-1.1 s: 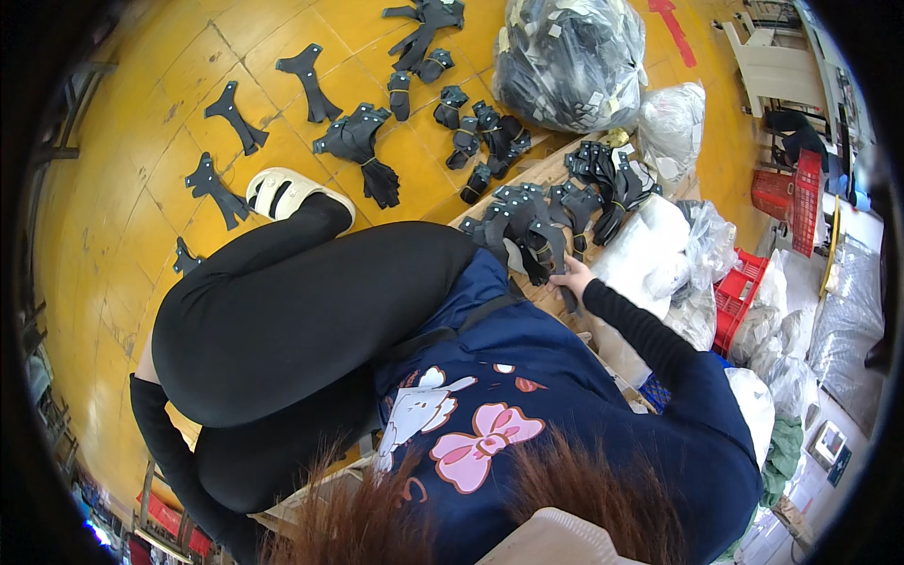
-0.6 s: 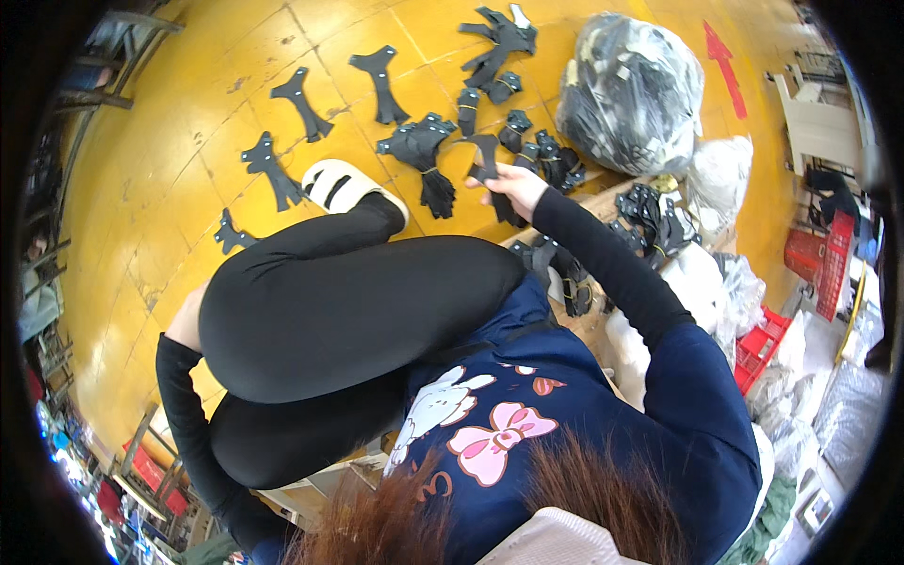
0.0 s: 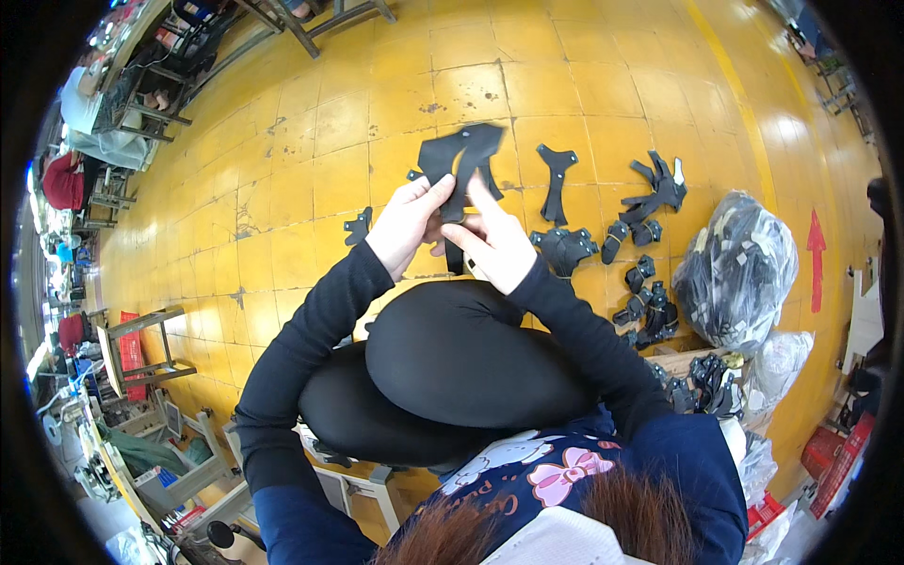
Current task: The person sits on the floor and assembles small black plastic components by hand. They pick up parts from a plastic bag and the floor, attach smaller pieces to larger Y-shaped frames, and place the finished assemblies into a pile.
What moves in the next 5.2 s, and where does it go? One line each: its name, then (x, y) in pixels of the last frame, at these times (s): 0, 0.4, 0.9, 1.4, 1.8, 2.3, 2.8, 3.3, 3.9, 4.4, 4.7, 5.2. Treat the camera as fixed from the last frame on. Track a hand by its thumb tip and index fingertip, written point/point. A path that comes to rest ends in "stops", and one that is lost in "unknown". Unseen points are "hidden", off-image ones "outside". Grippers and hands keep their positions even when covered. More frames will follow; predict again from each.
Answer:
bundle of black Y-shaped pieces: (455, 191) (436, 210) (452, 212) (458, 210) (481, 202) (471, 206) (469, 199) (480, 190) (418, 202) (431, 204) (414, 198) (427, 210)
yellow rubber band: hidden (444, 219) (458, 215) (480, 216) (464, 221) hidden hidden hidden (440, 205) (452, 201) (437, 196) (446, 202)
left hand: (444, 177)/(456, 195) (448, 184)/(459, 181) (466, 218)/(462, 186) (448, 206)/(457, 202) (454, 215)/(469, 207) (478, 234)/(482, 211) (469, 229)/(474, 202) (473, 203)/(480, 210) (413, 203)/(425, 175) (434, 209)/(446, 212) (408, 191)/(416, 197) (427, 200)/(440, 206)
right hand: (454, 231)/(466, 176) (454, 231)/(453, 197) (477, 220)/(478, 211) (520, 221)/(507, 225) (518, 189)/(499, 207) (476, 201)/(470, 209) (476, 226)/(477, 219) (525, 189)/(528, 185) (473, 215)/(469, 202) (486, 213)/(487, 210) (530, 255)/(522, 265) (487, 209)/(475, 184)

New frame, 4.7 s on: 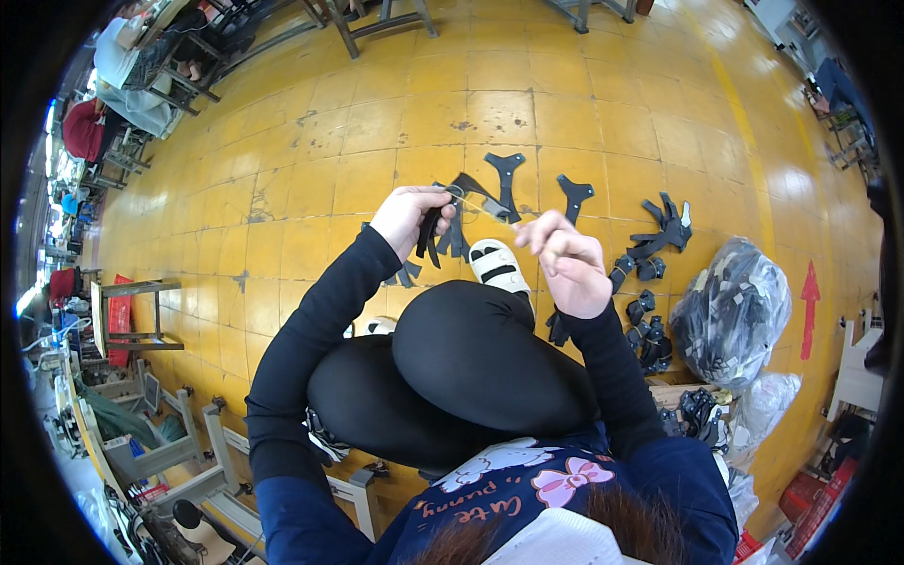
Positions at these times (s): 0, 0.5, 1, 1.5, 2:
bundle of black Y-shaped pieces: (452, 202) (466, 213) (453, 209) (469, 227) (513, 217)
left hand: (448, 194)/(454, 201) (465, 205)/(476, 212) (454, 201)/(464, 210) (474, 223)/(482, 201) (476, 213)/(487, 192)
right hand: (562, 262)/(552, 272) (523, 220)/(517, 194) (519, 247)/(528, 248) (492, 242)/(471, 211) (522, 204)/(511, 193)

